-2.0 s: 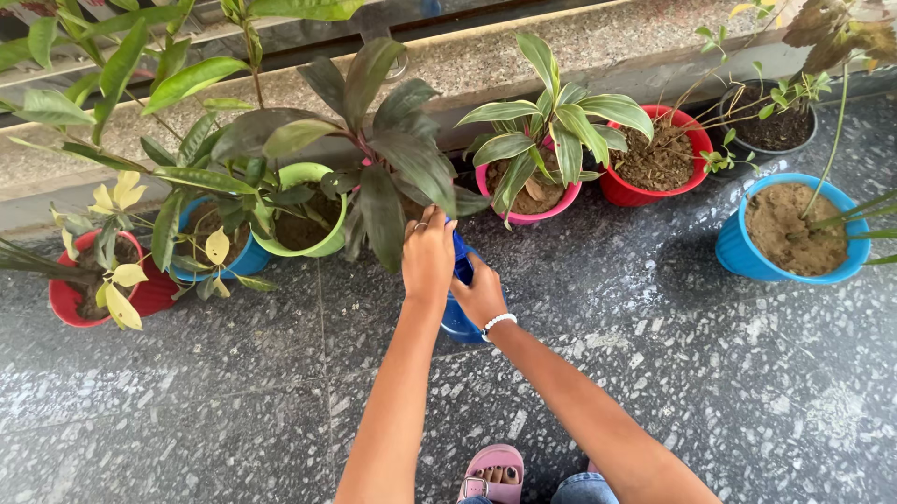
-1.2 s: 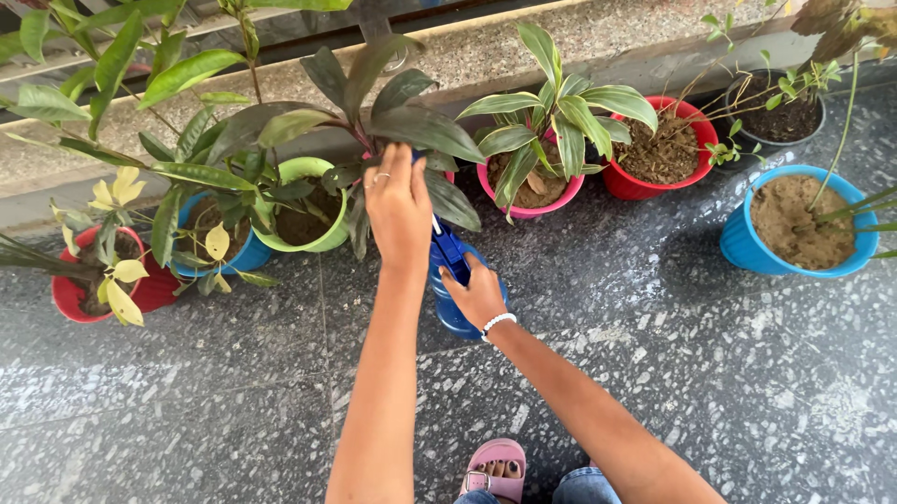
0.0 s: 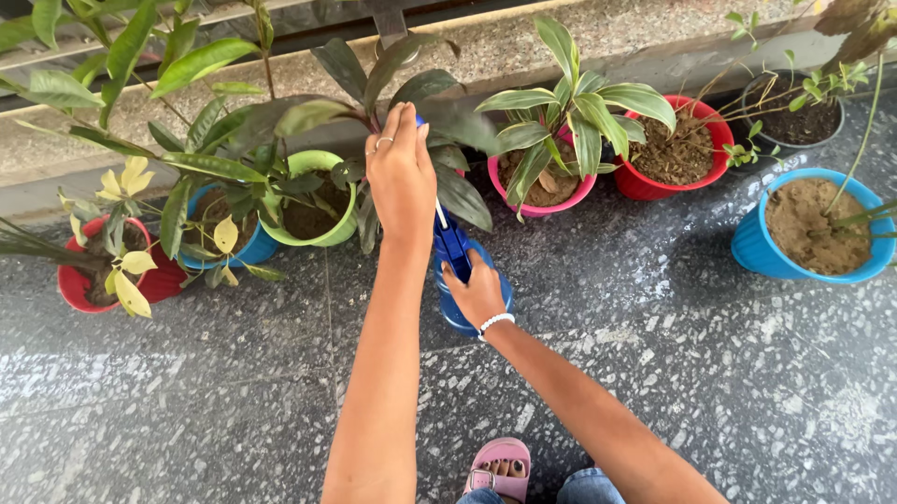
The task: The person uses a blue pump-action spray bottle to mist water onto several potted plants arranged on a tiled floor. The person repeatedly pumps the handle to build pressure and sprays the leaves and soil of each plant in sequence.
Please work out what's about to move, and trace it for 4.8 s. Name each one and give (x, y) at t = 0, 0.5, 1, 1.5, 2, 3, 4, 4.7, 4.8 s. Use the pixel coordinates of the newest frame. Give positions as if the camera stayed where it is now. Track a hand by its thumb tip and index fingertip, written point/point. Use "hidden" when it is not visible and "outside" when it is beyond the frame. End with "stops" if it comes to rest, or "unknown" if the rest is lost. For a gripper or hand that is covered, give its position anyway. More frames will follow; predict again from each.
left hand: (420, 125)/(409, 105) (449, 215)/(440, 199) (418, 134)/(409, 114) (434, 168)/(424, 148) (439, 194)/(434, 178) (440, 209)/(433, 189) (424, 142)/(407, 121) (449, 220)/(441, 205) (446, 218)/(439, 202)

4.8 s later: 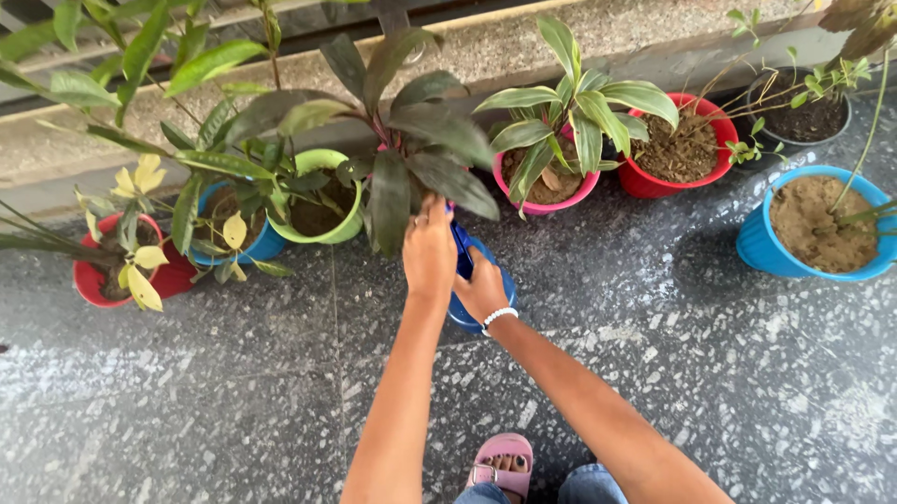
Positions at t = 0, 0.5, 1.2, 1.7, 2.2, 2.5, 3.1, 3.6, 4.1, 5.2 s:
left hand: (447, 216)/(440, 200) (411, 136)/(404, 114) (447, 215)/(439, 198) (450, 221)/(443, 204) (414, 142)/(406, 121) (416, 159)/(406, 135) (441, 228)/(439, 207) (409, 156)/(404, 131) (435, 195)/(427, 176) (419, 152)/(409, 130)
right hand: (449, 269)/(469, 248) (447, 265)/(460, 262) stops

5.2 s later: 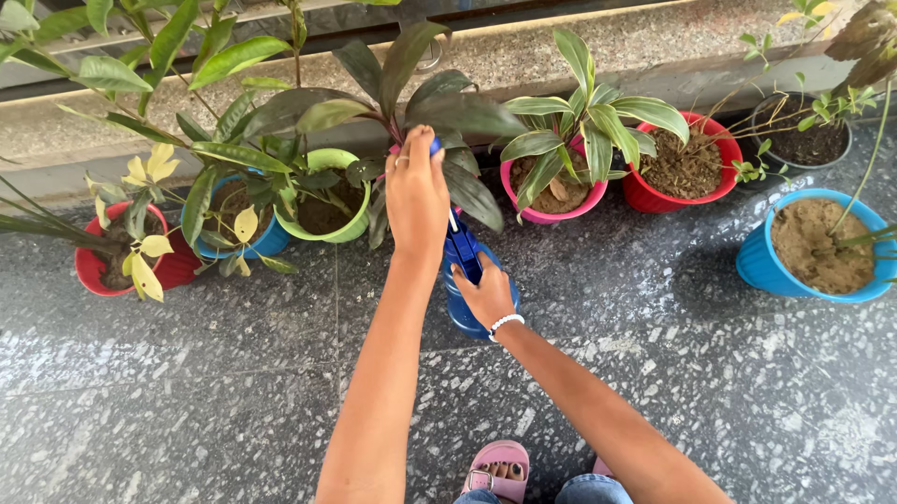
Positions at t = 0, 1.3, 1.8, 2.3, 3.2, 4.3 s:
left hand: (438, 152)/(429, 131) (430, 149)/(421, 130) (455, 207)/(450, 188) (459, 224)/(456, 209) (457, 188)/(451, 172) (448, 143)/(441, 121)

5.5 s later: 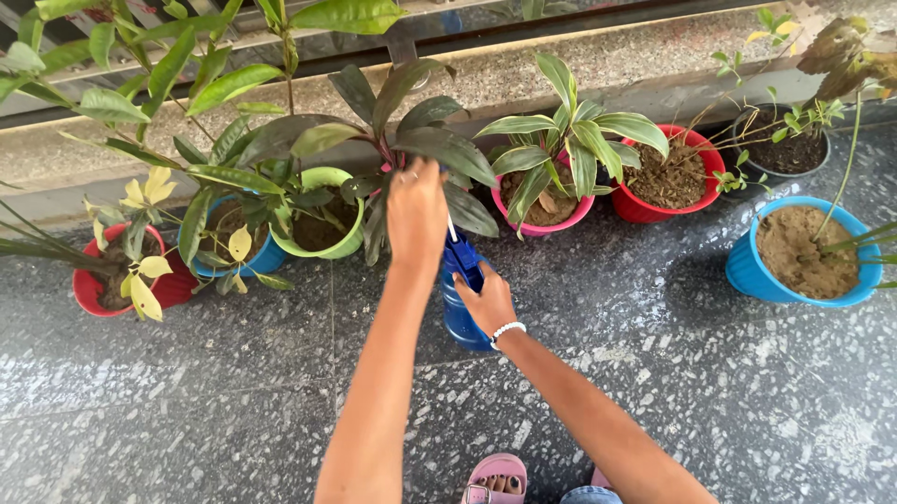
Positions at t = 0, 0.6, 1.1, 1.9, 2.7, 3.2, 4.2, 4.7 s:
left hand: (439, 176)/(435, 170) (441, 190)/(435, 170) (466, 232)/(461, 215) (449, 175)/(438, 162) (462, 228)/(455, 213) (435, 152)/(427, 141) (461, 236)/(455, 218) (423, 160)/(417, 141)

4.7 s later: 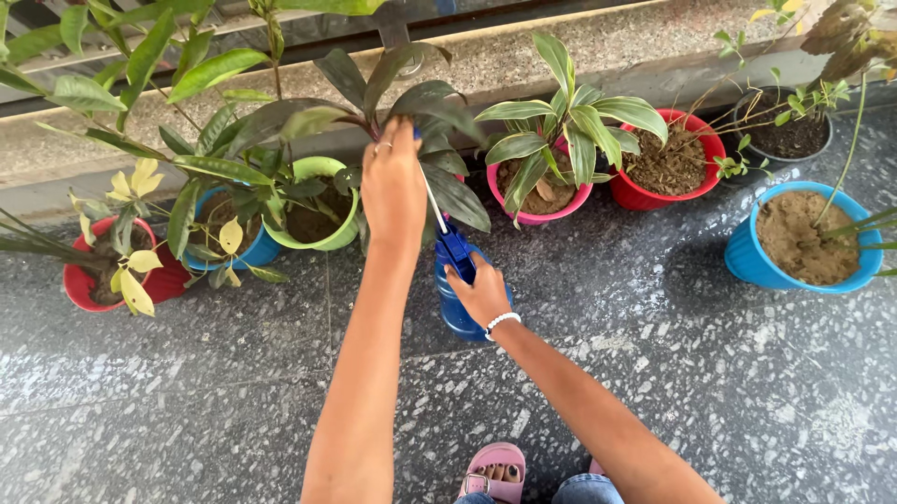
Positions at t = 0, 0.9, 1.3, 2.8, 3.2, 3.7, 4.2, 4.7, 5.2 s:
left hand: (412, 144)/(405, 124) (446, 228)/(443, 209) (420, 175)/(418, 152) (441, 210)/(439, 188) (431, 158)/(426, 134) (446, 198)/(441, 176) (452, 227)/(447, 211) (423, 148)/(415, 129) (437, 187)/(426, 167)

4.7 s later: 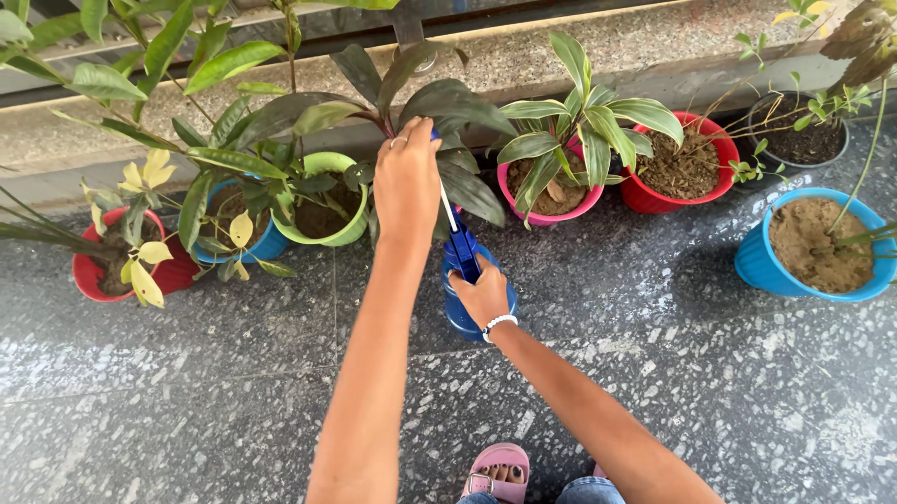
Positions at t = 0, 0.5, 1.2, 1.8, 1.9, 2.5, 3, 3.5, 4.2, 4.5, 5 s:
blue pump spray bottle: (468, 269) (469, 269) (472, 270) (468, 268) (468, 269) (478, 277) (473, 273) (413, 277) (376, 285) (371, 280) (369, 277)
left hand: (434, 145)/(426, 125) (446, 185)/(436, 164) (455, 228)/(452, 210) (443, 155)/(431, 131) (446, 166)/(429, 142) (465, 230)/(452, 208) (464, 237)/(444, 207) (392, 247)/(352, 231) (368, 248)/(353, 265) (365, 253)/(354, 266) (364, 256)/(350, 264)
right hand: (453, 273)/(459, 272) (450, 273)/(458, 268) (451, 274)/(463, 269) (455, 271)/(462, 270) (454, 273)/(462, 272) (451, 273)/(462, 258) (455, 279)/(460, 271) (398, 246)/(403, 265) (351, 254)/(357, 272) (346, 252)/(356, 277) (348, 256)/(348, 272)

